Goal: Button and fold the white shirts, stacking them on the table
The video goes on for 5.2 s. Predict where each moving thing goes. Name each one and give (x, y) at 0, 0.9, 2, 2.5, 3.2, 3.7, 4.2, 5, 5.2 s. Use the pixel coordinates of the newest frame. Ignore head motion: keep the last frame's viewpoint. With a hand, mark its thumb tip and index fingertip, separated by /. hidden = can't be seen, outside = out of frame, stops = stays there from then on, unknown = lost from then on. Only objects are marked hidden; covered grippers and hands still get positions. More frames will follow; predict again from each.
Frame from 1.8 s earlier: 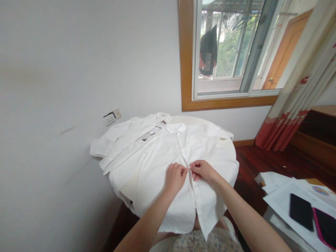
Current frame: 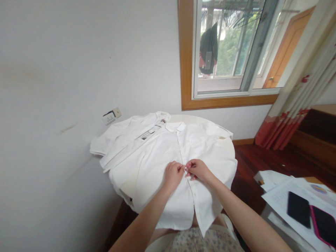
left hand: (183, 167)/(184, 170) (181, 166)/(182, 169) (173, 162)/(175, 159) (175, 155)/(174, 148) (181, 162)/(180, 153) (185, 177)/(185, 172) (183, 173)/(184, 173) (189, 167)/(184, 170) (188, 167)/(184, 170)
right hand: (184, 169)/(187, 168) (185, 165)/(185, 168) (196, 159)/(195, 161) (195, 157)/(196, 148) (190, 164)/(189, 155) (190, 161)/(189, 156) (187, 178)/(190, 172) (192, 167)/(190, 168) (191, 168)/(190, 169)

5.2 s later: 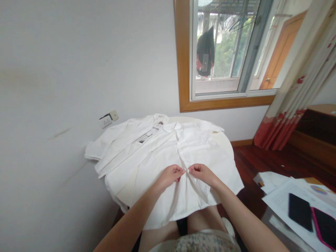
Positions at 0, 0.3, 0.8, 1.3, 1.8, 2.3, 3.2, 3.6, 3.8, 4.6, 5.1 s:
left hand: (186, 171)/(183, 174) (182, 168)/(180, 172) (186, 178)/(184, 179) (184, 176)/(183, 180) (184, 179)/(184, 183) (185, 177)/(185, 182) (182, 176)/(183, 181) stops
right hand: (189, 172)/(189, 173) (191, 167)/(190, 169) (188, 174)/(187, 175) (189, 172)/(186, 173) (188, 176)/(184, 176) (188, 176)/(186, 177) (185, 177)/(186, 176) (186, 178)/(185, 177) (186, 179)/(185, 178) (187, 179)/(186, 177) (188, 179)/(185, 182)

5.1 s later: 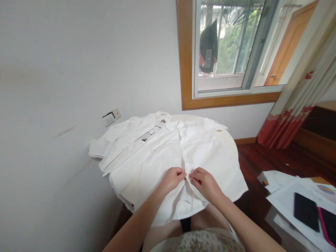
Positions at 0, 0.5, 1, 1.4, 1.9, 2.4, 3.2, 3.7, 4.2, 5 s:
left hand: (186, 174)/(185, 180) (186, 174)/(187, 179) (185, 174)/(186, 179) (185, 175)/(188, 177) (186, 173)/(186, 179) (186, 174)/(188, 178) (185, 176)/(186, 181) (184, 216)/(190, 199) (192, 204)/(190, 209) (181, 193)/(183, 173)
right hand: (191, 177)/(188, 180) (191, 173)/(189, 177) (189, 173)/(189, 175) (187, 171)/(189, 175) (189, 172)/(193, 179) (188, 172)/(194, 178) (186, 170)/(193, 178) (202, 176)/(197, 177) (203, 180)/(196, 174) (199, 180)/(196, 166)

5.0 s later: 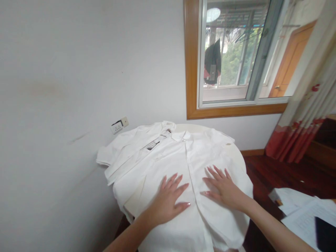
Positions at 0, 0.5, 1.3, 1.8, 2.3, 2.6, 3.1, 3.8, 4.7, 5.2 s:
left hand: (187, 207)/(189, 185) (195, 236)/(196, 198) (184, 172)/(182, 161) (180, 155)/(179, 149) (180, 153)/(178, 149) (183, 150)/(182, 145) stops
right hand: (206, 194)/(202, 178) (213, 228)/(198, 193) (187, 167)/(189, 156) (187, 155)/(188, 149) (188, 153)/(190, 148) (190, 148)/(192, 143) (191, 143)/(194, 139) (192, 140)/(196, 136) (210, 139)/(209, 137) (202, 148)/(202, 143)

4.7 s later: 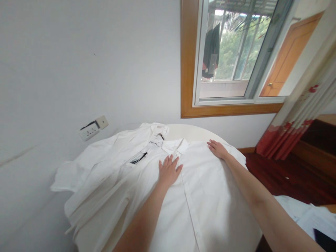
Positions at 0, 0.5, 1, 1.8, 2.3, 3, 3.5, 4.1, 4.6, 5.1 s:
white button-up collared shirt: (184, 199) (184, 201) (184, 201) (184, 201) (184, 201) (184, 201) (184, 201) (183, 204) (184, 207) (184, 202)
left hand: (181, 166)/(178, 158) (181, 166)/(178, 158) (174, 164)/(175, 158) (175, 166)/(176, 158) (175, 165)/(176, 158) (178, 166)/(176, 158) (175, 165)/(176, 160) (119, 188)/(119, 188) (124, 169)/(120, 171) (172, 167)/(167, 167)
right hand: (209, 146)/(208, 143) (201, 159)/(201, 152) (196, 163)/(193, 160) (179, 164)/(180, 158) (181, 161)/(178, 156) (183, 166)/(180, 160) (183, 167)/(180, 161) (182, 170)/(180, 162) stops

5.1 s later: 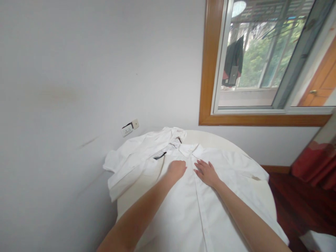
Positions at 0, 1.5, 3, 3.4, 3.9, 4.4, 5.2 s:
left hand: (187, 167)/(183, 166) (175, 187)/(169, 191) (168, 159)/(165, 159) (161, 155)/(158, 157) (164, 152)/(161, 152) (163, 159)/(160, 157) (160, 173)/(156, 175)
right hand: (196, 170)/(195, 164) (204, 169)/(200, 168) (224, 201)/(226, 205) (228, 196)/(225, 197) (231, 199)/(227, 196) (236, 195)/(229, 192) (251, 201)/(255, 207)

